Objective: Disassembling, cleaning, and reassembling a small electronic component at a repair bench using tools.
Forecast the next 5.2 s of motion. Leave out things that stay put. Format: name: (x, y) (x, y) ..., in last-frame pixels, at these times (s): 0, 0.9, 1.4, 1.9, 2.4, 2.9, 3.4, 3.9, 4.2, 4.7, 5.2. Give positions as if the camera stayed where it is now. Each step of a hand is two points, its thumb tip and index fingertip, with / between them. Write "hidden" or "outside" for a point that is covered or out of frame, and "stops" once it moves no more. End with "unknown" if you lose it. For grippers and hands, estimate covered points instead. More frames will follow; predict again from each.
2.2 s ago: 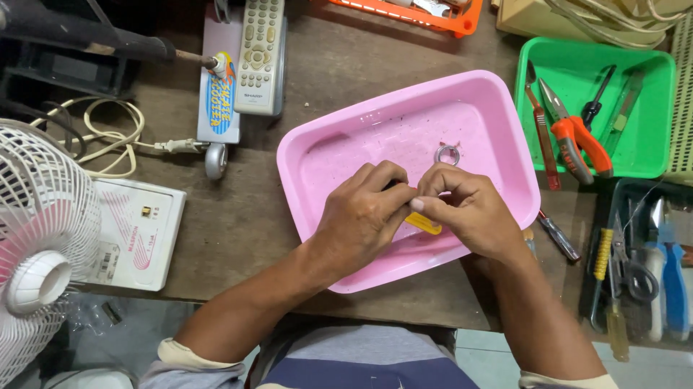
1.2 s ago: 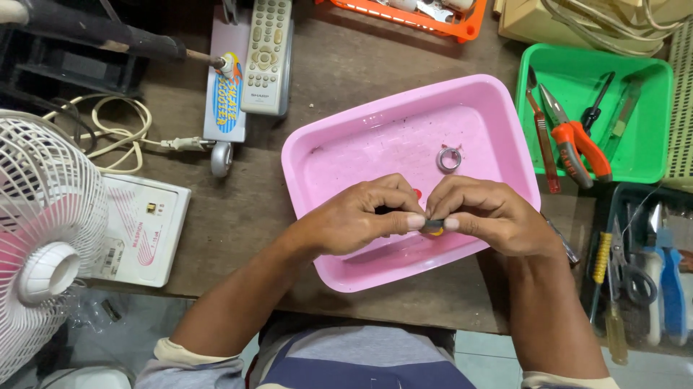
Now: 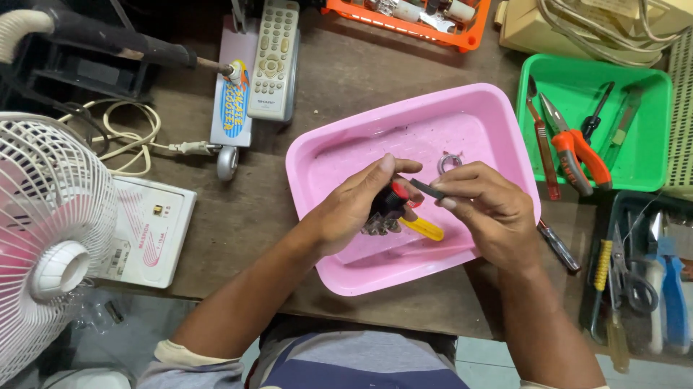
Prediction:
black push-button switch with red cap: (388, 205) (397, 212) (396, 211) hidden hidden hidden hidden hidden (359, 167) stops
black ring washer: (428, 190) (403, 212) (402, 214) (437, 170) (440, 175) (444, 168) (457, 165) (452, 165) (433, 166) (436, 173) (446, 177)
black ring washer: (427, 188) (401, 211) (399, 213) (435, 170) (438, 174) (440, 167) (433, 167) (427, 168) (428, 166) (434, 172) (442, 177)
left hand: (388, 158)/(419, 168) (405, 176)/(421, 184) (397, 169)/(418, 188) (391, 168)/(386, 148) (397, 171)/(391, 151) (442, 184)/(439, 182) (424, 173)/(428, 180) (427, 188)/(427, 182) (430, 187)/(428, 182) (438, 192)/(432, 187) (443, 199)/(443, 192)
right hand: (444, 201)/(440, 187) (414, 214)/(406, 190) (411, 220)/(406, 190) (447, 173)/(440, 162) (452, 170)/(443, 158) (450, 181)/(459, 159) (473, 172)/(464, 168) (470, 171)/(465, 169) (435, 187)/(436, 177) (451, 187)/(446, 181) (444, 193)/(445, 185)

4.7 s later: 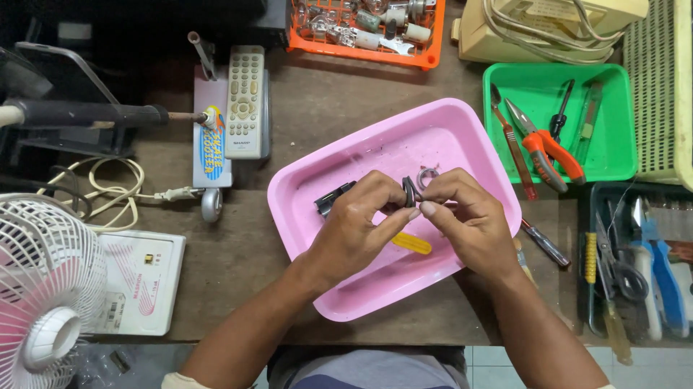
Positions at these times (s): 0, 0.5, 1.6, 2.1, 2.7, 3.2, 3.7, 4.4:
black ring washer: (412, 191) (420, 195) (419, 196) (424, 202) (421, 211) (403, 203) (406, 204) (411, 205)
black ring washer: (407, 192) (416, 196) (385, 198) (408, 213) (403, 213) (386, 213) (379, 221) (379, 226)
wooden paintbrush with red tip: (523, 263) (523, 263) (523, 263) (523, 263) (523, 263) (520, 265) (516, 268) (529, 277)
left hand: (413, 212)/(407, 207) (420, 218)/(419, 210) (391, 188)/(399, 183) (409, 208)/(420, 195) (403, 211)/(413, 202) (403, 205)/(408, 185) (402, 211)/(419, 206) (409, 221)/(420, 180)
right hand: (427, 203)/(422, 198) (421, 210)/(421, 203) (437, 198)/(426, 204) (430, 197)/(419, 200) (433, 199)/(417, 195) (454, 180)/(452, 177) (517, 242)/(533, 239) (526, 270)/(524, 264)

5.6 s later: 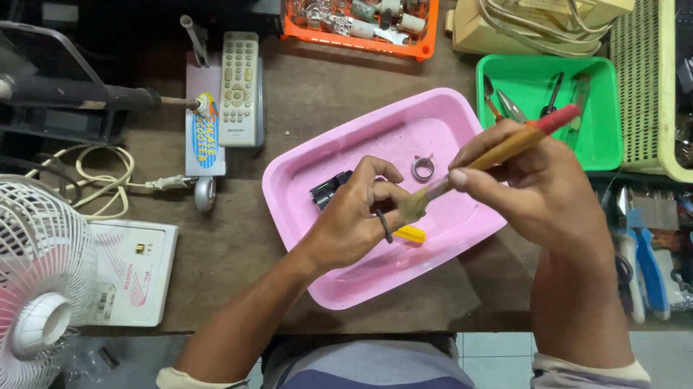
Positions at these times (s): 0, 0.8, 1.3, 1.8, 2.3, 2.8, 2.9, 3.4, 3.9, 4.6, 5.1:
black ring washer: hidden (418, 195) (418, 193) (419, 194) (393, 180) (390, 170) (389, 169) (389, 169) (387, 189) (389, 183) (429, 159)
black ring washer: (383, 225) (378, 223) (378, 221) (373, 219) (353, 190) (354, 188) (353, 188) (354, 188) (362, 189) (365, 187) (383, 188)
wooden paintbrush with red tip: (489, 160) (491, 124) (530, 123) (513, 124) (467, 178) (478, 153) (488, 166) (483, 146) (484, 135) (434, 151) (455, 133)
left hand: (420, 210)/(397, 189) (406, 214)/(395, 186) (407, 211)/(395, 184) (406, 211)/(395, 179) (381, 170)/(396, 158) (378, 169)/(381, 152) (376, 167)/(380, 146) (377, 169)/(385, 150) (382, 181)/(393, 176) (375, 178)/(393, 166) (378, 185)/(402, 168)
right hand: (451, 175)/(458, 167) (457, 141)/(467, 136) (475, 144)/(485, 135) (464, 134)/(477, 128) (433, 191)/(428, 188) (447, 167)/(451, 160) (448, 180)/(452, 176) (449, 158)/(444, 151) (451, 149)/(448, 146) (421, 167)/(428, 174) (438, 154)/(472, 160)

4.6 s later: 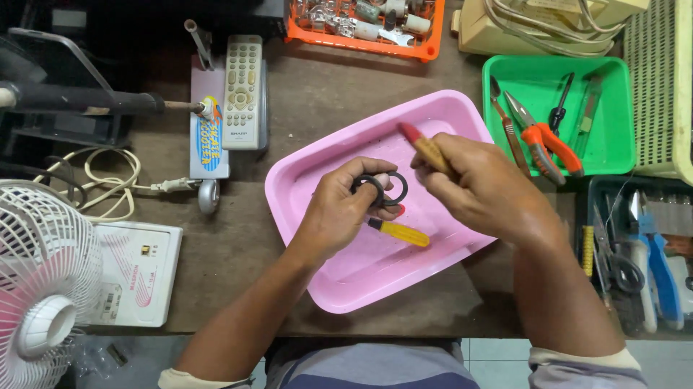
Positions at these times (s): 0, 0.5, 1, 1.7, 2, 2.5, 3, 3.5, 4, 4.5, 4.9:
black ring washer: (392, 188) (433, 163) (418, 214) stops
black ring washer: (368, 191) (386, 192) (414, 183) (397, 181) (403, 180) (402, 183) (412, 191) (412, 188) (388, 180) (387, 178) (379, 174)
wooden paintbrush with red tip: (435, 158) (458, 138) (443, 157) (510, 131) (479, 154) (511, 124) (502, 126) (448, 159) (462, 135) (467, 141) (464, 149)
left hand: (378, 182)/(396, 171) (381, 190)/(405, 173) (403, 186)/(405, 158) (405, 205)/(399, 198) (403, 202)/(408, 208) (404, 208)/(404, 201) (407, 211)/(413, 204) (403, 199)/(406, 194) (380, 176)/(394, 170) (375, 174)/(392, 167) (369, 169)/(386, 160)
right hand: (425, 172)/(432, 180) (443, 158)/(477, 165) (421, 177)/(429, 179) (496, 111)/(469, 134) (446, 172)/(444, 151) (466, 121)/(475, 123) (462, 126)/(469, 130) (422, 162)/(423, 190) (437, 132)/(434, 130) (433, 135)/(441, 143) (424, 142)/(435, 156)

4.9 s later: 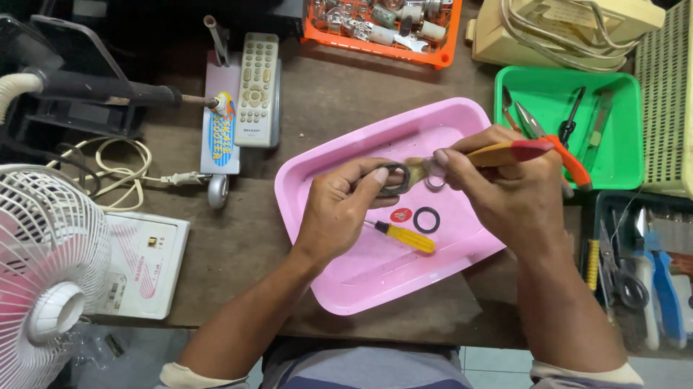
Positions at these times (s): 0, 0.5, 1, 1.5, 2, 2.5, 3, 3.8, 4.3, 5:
black ring washer: (392, 178) (394, 181) (400, 186) (400, 188) (399, 186) (402, 192) (405, 186) (406, 185) (408, 180) (410, 194)
wooden paintbrush with red tip: (480, 158) (502, 150) (464, 144) (444, 170) (449, 170) (442, 172) (452, 167) (451, 168) (455, 166) (441, 168)
left hand: (383, 173)/(399, 164) (384, 176)/(398, 172) (391, 181)/(405, 179) (391, 182)/(405, 177) (390, 179)/(405, 175) (391, 185)/(406, 186) (403, 201)/(411, 184) (392, 183)/(404, 189) (395, 183)/(407, 177) (396, 191)/(405, 187)
right hand: (440, 149)/(450, 163) (462, 138)/(468, 148) (443, 155)/(443, 170) (415, 179)/(408, 171) (419, 183)/(409, 168) (409, 188)/(402, 176) (420, 179)/(412, 167) (418, 178)/(413, 167) (420, 173)/(414, 162) (411, 181)/(400, 178)

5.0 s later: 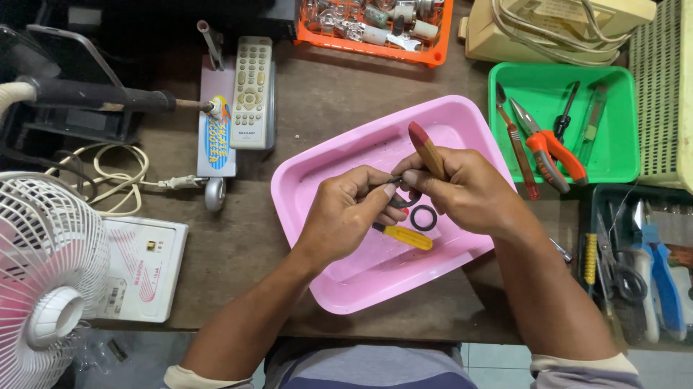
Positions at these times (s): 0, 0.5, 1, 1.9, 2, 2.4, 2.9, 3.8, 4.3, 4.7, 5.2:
black push-button switch with red cap: (335, 191) (335, 191) (335, 191) (335, 191) (335, 191) (335, 191) (335, 191) (335, 191) (335, 191) (350, 176) (394, 194)
black ring washer: (405, 192) (405, 197) (401, 186) (389, 185) (389, 185) (394, 183) (416, 173) (441, 176) (430, 180) (421, 185) (439, 171)
wooden paintbrush with red tip: (435, 165) (433, 169) (442, 160) (456, 143) (470, 134) (450, 171) stops
left hand: (391, 189)/(400, 185) (391, 193)/(400, 190) (389, 187)/(398, 183) (383, 176)/(388, 173) (382, 177)/(387, 173) (385, 177)/(390, 169) (393, 202)/(398, 198) outside outside (343, 200)/(344, 173) (407, 219)/(409, 157)
right hand: (405, 179)/(395, 177) (405, 185)/(398, 177) (413, 171)/(408, 173) (430, 156)/(427, 155) (450, 142)/(458, 149) (451, 166)/(464, 147) (426, 175)/(423, 173) (451, 184)/(449, 182) (433, 187)/(437, 184) (429, 191)/(430, 182) (449, 177)/(451, 171)

